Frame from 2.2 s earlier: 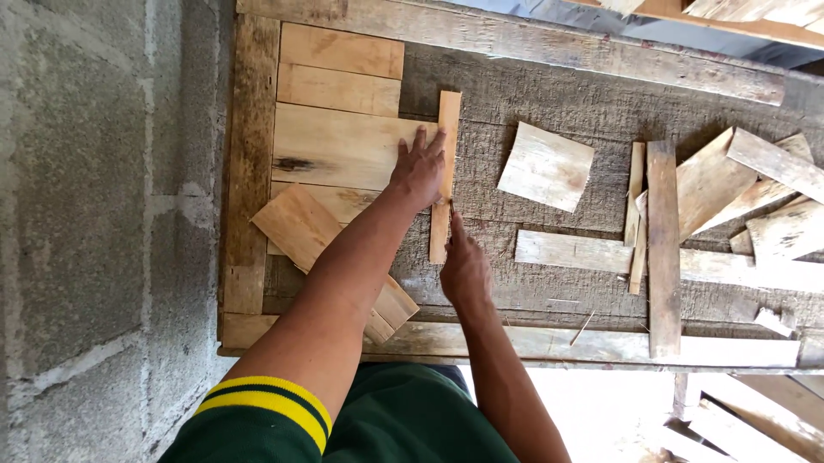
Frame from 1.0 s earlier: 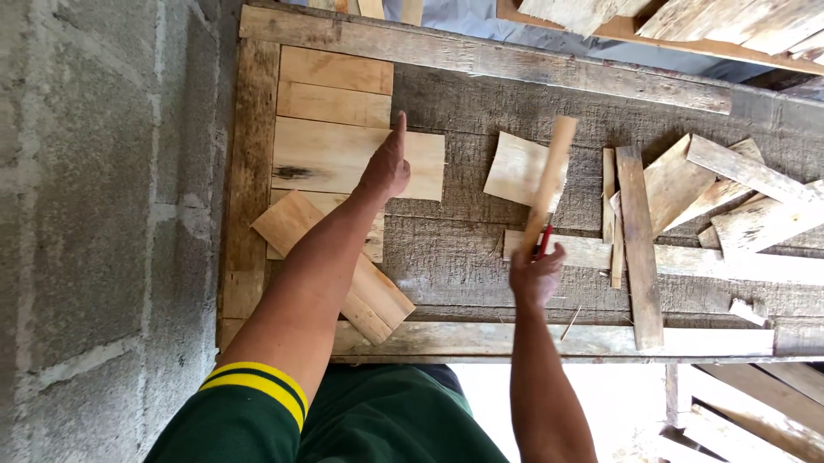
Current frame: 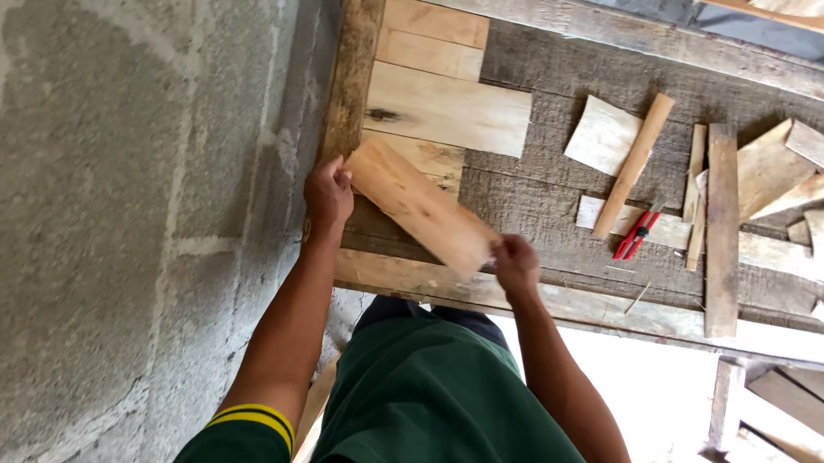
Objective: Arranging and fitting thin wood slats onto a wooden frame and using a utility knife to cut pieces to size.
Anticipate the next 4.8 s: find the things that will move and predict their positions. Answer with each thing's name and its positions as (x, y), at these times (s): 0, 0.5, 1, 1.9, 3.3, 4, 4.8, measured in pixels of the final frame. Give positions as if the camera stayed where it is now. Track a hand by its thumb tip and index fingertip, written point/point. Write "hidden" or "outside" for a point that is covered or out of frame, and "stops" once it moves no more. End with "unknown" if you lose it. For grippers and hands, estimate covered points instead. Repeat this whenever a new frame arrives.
wide orange-tinted wood slat: (422, 208) (432, 237) (434, 235) (431, 236) (435, 237) (435, 238) (429, 240)
left hand: (347, 173)/(337, 158) (348, 243)/(345, 236) (352, 239)/(346, 229) (351, 242)/(345, 225) (354, 245)/(365, 222) (375, 243)/(363, 216) (433, 245)/(415, 203)
right hand: (490, 245)/(493, 245) (513, 229)/(516, 226) (510, 233)/(518, 230) (505, 235)/(515, 235) stops

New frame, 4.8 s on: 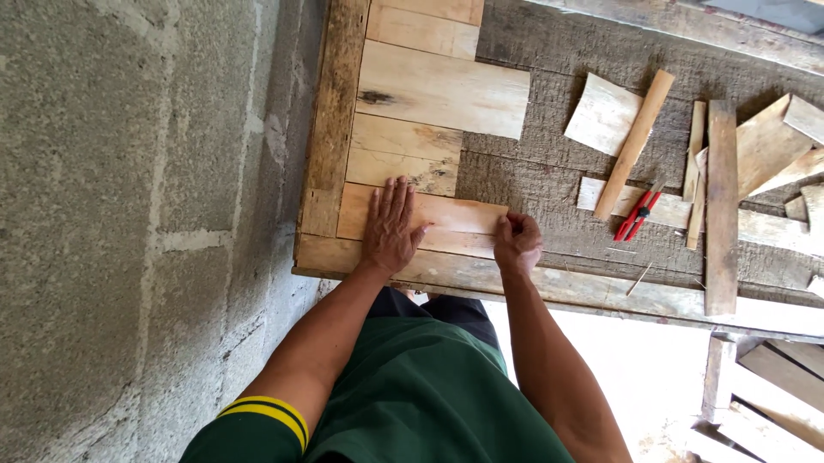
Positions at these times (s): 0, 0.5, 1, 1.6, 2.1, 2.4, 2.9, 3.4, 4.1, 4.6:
narrow orange wood strip: (635, 144) (635, 144) (635, 144) (635, 144) (702, 132) (787, 160) outside outside stops
long weathered brown slat: (721, 207) (721, 207) (721, 207) (721, 207) (721, 207) (721, 207) (721, 207) (750, 177) (723, 228) (754, 242)
left hand: (429, 225)/(409, 183) (429, 225)/(411, 184) (438, 234)/(419, 189) (571, 264)/(577, 228) (593, 230)/(582, 188) (593, 234)/(585, 196) (601, 265)/(609, 228) (597, 249)/(592, 199) (627, 238)/(600, 193) (669, 272)/(638, 216)
right hand: (503, 216)/(508, 217) (531, 263)/(538, 257) (618, 249)/(641, 240) (619, 188)/(670, 164) (684, 171)/(702, 169) (741, 217)/(769, 202) (745, 228)/(791, 217) (732, 241)/(780, 210) (747, 258)/(745, 216) (747, 242)/(770, 216)

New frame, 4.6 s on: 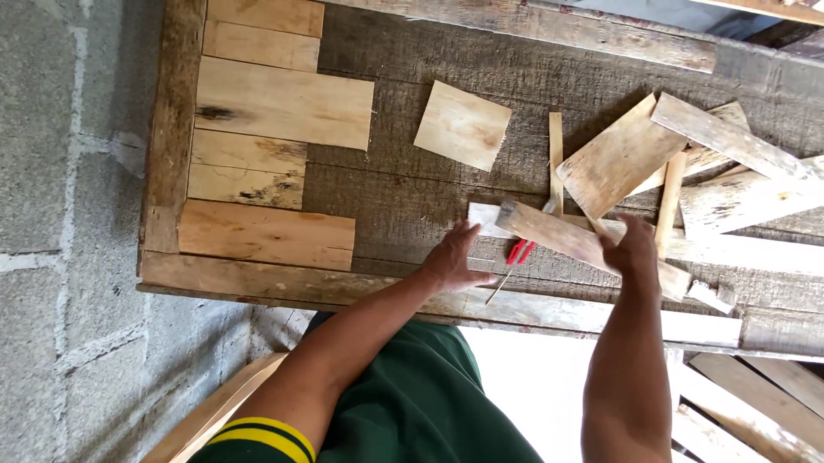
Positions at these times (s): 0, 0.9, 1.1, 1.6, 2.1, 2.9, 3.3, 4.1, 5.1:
wide stained veneer sheet: (622, 156) (546, 187) (498, 187) (387, 135) (375, 152) (380, 196) (256, 145) (257, 125) (420, 56)
pale square veneer piece: (462, 125) (462, 125) (462, 125) (462, 125) (462, 125) (462, 125) (462, 125) (516, 190) (538, 202)
left hand: (495, 277)/(473, 219) (451, 221)/(436, 173) (459, 228)/(468, 201) (334, 168)/(333, 157) (314, 178)/(316, 166) (317, 199)/(321, 184) (212, 192)/(206, 178) (210, 166)/(201, 156) (299, 68)/(294, 54)
right hand: (596, 241)/(618, 214) (575, 194)/(557, 202) (510, 204)/(503, 207) (475, 193)/(481, 175) (472, 165)/(471, 166) (466, 159)/(457, 177) (449, 144)/(506, 113) (555, 175)/(555, 170) (479, 76)/(479, 74)

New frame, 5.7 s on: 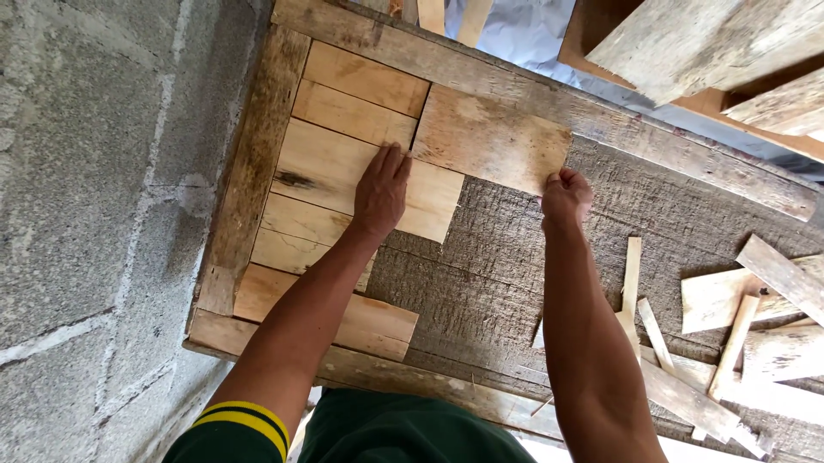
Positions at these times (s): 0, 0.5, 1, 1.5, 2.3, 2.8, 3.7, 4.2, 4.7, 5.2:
wide stained veneer sheet: (492, 140) (487, 140) (484, 140) (486, 141) (487, 139) (489, 138) (542, 212) (514, 226) (514, 226) (509, 221)
pale square veneer piece: (627, 337) (627, 337) (627, 337) (627, 337) (627, 337) (627, 337) (627, 337) (627, 337) (627, 337) (736, 369)
left hand: (406, 177)/(407, 151) (402, 179)/(408, 152) (403, 180)/(407, 151) (407, 177)/(404, 151) (406, 180)/(409, 152) (405, 181)/(410, 151) (401, 175)/(399, 165) (412, 175)/(405, 165) (534, 315)/(551, 284) (530, 320)/(559, 289)
right hand: (552, 174)/(550, 172) (546, 176)/(548, 173) (543, 179)/(550, 175) (549, 179)/(551, 177) (552, 178)/(554, 176) (551, 177)/(554, 176) (547, 287)/(540, 289) (507, 323)/(502, 325) (609, 388)/(588, 384) (678, 389)/(671, 387)

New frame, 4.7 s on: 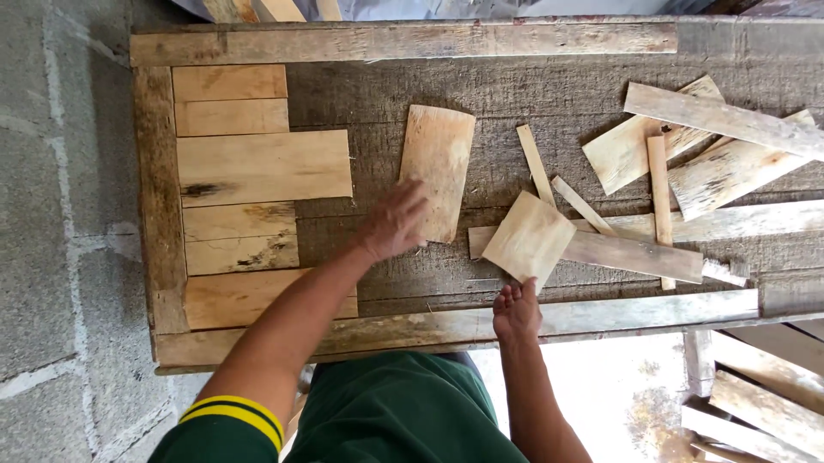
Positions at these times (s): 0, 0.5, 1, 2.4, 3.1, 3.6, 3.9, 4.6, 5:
red utility knife: hidden (521, 244) (510, 244) (457, 139) (454, 123) stops
pale square veneer piece: (529, 239) (612, 206) (619, 212) stops
left hand: (426, 231)/(427, 195) (435, 240)/(449, 200) (438, 232)/(445, 195) (426, 212)/(438, 175) (435, 199)/(443, 171) (429, 202)/(440, 170) (428, 206)/(443, 169) (429, 206)/(443, 171) (438, 198)/(446, 169)
right hand: (537, 278)/(518, 283) (598, 255)/(587, 254) (507, 234)/(545, 223) (463, 175)/(464, 127) (452, 169)/(464, 116) (465, 159)/(462, 112) (463, 159)/(461, 112) (461, 166)/(460, 118) (454, 166)/(460, 119)

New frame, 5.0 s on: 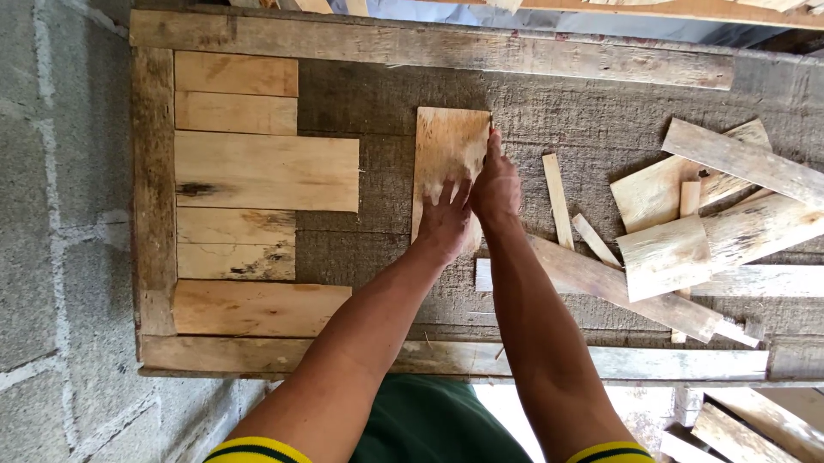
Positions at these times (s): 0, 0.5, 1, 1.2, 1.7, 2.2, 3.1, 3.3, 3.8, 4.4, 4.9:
red utility knife: (492, 135) (492, 143) (492, 145) (492, 150) (492, 154) (492, 158) (490, 174) (488, 181) (488, 202) (488, 251) (497, 167)
left hand: (468, 213)/(479, 184) (467, 216)/(481, 185) (465, 219)/(480, 187) (462, 219)/(481, 188) (465, 215)/(478, 187) (462, 218)/(478, 186) (453, 228)/(475, 185) (455, 224)/(474, 185) (451, 219)/(476, 181) (445, 214)/(475, 179) (459, 210)/(473, 178)
right hand: (488, 180)/(502, 131) (483, 193)/(501, 138) (476, 183)/(502, 140) (477, 189)/(501, 145) (487, 194)/(501, 149) (490, 197)/(502, 155) (493, 211)/(497, 173) (490, 222)/(499, 179) (486, 240)/(498, 201) (494, 279)/(497, 244) (498, 189)/(505, 155)

